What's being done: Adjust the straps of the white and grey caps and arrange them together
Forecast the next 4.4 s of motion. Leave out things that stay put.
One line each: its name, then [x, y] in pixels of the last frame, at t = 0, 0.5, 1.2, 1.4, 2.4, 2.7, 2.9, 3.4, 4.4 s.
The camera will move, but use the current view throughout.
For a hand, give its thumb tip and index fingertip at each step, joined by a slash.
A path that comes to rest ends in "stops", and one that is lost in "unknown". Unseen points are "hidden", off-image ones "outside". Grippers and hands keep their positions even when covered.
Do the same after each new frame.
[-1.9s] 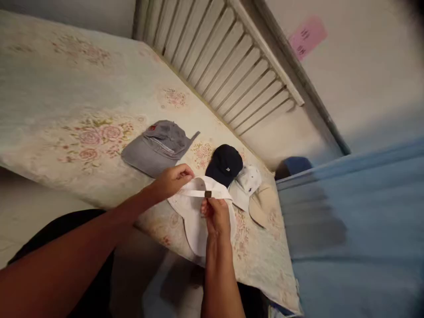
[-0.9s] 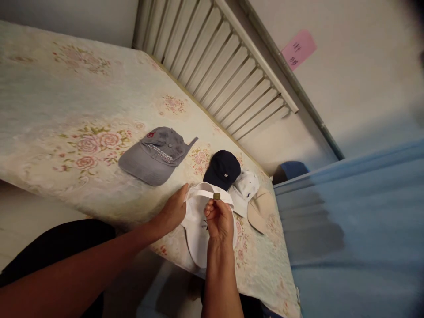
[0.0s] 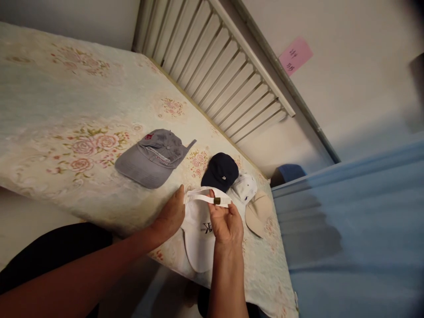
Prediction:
right hand: [228, 199]/[226, 193] [227, 200]/[224, 196] [229, 198]/[232, 195] [222, 196]/[227, 192] [224, 202]/[227, 201] [225, 200]/[228, 198] [230, 206]/[231, 206] [221, 195]/[212, 199] [216, 195]/[214, 201]

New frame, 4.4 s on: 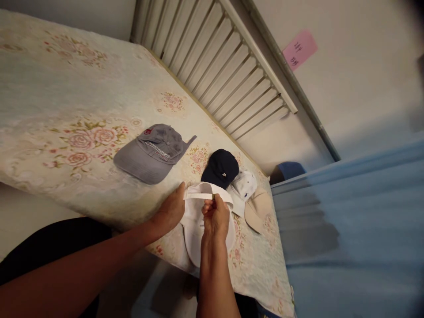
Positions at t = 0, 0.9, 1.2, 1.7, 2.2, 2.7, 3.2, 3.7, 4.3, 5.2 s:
left hand: [180, 199]/[183, 183] [181, 196]/[183, 195] [180, 193]/[182, 193] [178, 194]/[179, 189] [175, 198]/[176, 194] [167, 221]/[168, 214] [197, 209]/[201, 201] [197, 211]/[202, 198] [196, 212]/[199, 198] [198, 228]/[201, 210]
right hand: [216, 192]/[214, 197] [176, 218]/[183, 200] [172, 219]/[182, 199] [171, 220]/[182, 202] [179, 241]/[187, 220] [180, 247]/[188, 225] [179, 245]/[187, 224] [212, 258]/[212, 243] [229, 251]/[227, 258] [214, 262]/[210, 252]

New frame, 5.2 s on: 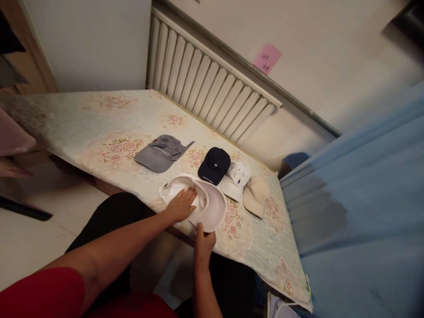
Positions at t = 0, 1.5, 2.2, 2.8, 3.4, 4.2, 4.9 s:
white cap with black CK logo and brass buckle: [196, 201] [202, 194] [203, 196] stops
right hand: [202, 223]/[203, 220] [205, 212]/[201, 216] [202, 213]/[196, 223] [202, 217]/[198, 219] [202, 220]/[199, 219] [202, 214]/[198, 220] [203, 214]/[197, 222]

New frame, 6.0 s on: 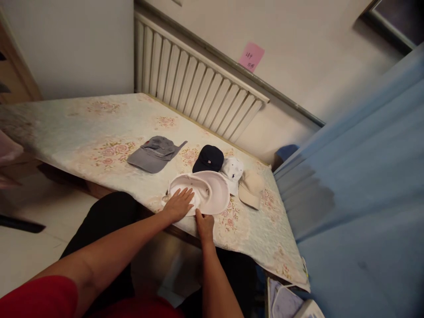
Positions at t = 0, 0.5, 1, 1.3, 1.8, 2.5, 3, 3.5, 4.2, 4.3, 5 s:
white cap with black CK logo and brass buckle: [199, 193] [199, 193] [200, 192] [199, 191] [182, 181] [184, 185] [183, 183] [179, 181] [176, 186] stops
left hand: [192, 204]/[195, 194] [191, 205]/[194, 195] [193, 206]/[194, 193] [191, 204]/[192, 193] [191, 203]/[193, 193] [187, 190]/[190, 186] [188, 202]/[192, 195] [188, 202]/[193, 192] [194, 207]/[198, 196] [194, 207]/[198, 197] [194, 206]/[196, 194]
right hand: [198, 209]/[194, 218] [198, 209]/[194, 217] [195, 208]/[193, 217] [199, 207]/[194, 218] [195, 206]/[195, 208] [213, 193]/[211, 198] [213, 187]/[210, 189] [199, 205]/[197, 205] [204, 205]/[204, 202] [209, 205]/[206, 202] [204, 201]/[200, 207]

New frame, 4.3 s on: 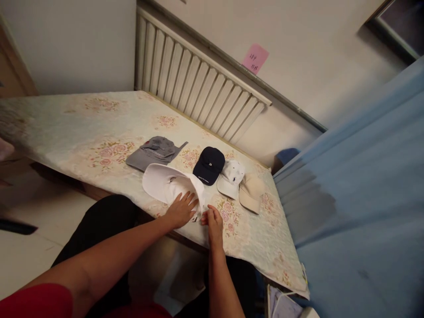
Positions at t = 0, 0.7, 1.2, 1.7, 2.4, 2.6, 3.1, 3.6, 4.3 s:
white cap with black CK logo and brass buckle: [176, 188] [175, 188] [175, 189] [175, 187] [176, 187] [177, 190] [178, 192] [181, 196] [183, 202]
left hand: [194, 211]/[199, 200] [195, 210]/[196, 197] [193, 206]/[193, 194] [193, 206]/[193, 194] [189, 204]/[190, 193] [189, 205]/[189, 194] [189, 211]/[192, 199] [195, 206]/[192, 196] [194, 208]/[193, 200]
right hand: [210, 210]/[207, 206] [205, 205]/[201, 211] [207, 204]/[203, 212] [209, 214]/[203, 219] [200, 214]/[196, 217] [207, 213]/[203, 219] [194, 213]/[193, 217] [211, 208]/[206, 214] [201, 213]/[194, 219]

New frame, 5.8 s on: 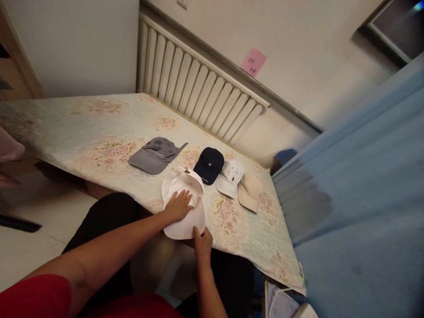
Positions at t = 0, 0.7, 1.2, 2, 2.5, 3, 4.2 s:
white cap with black CK logo and brass buckle: [184, 202] [186, 204] [190, 203] [188, 203] [188, 204] [187, 205] [196, 209]
left hand: [191, 205]/[192, 196] [193, 206]/[194, 196] [196, 204]/[195, 195] [195, 202]/[196, 194] [196, 199]/[198, 193] [190, 190]/[193, 196] [190, 193]/[201, 198]
right hand: [198, 227]/[195, 226] [201, 228]/[200, 226] [214, 219]/[213, 226] [210, 216]/[208, 219] [203, 226]/[202, 222] [196, 242]/[196, 226] [194, 241]/[199, 225]

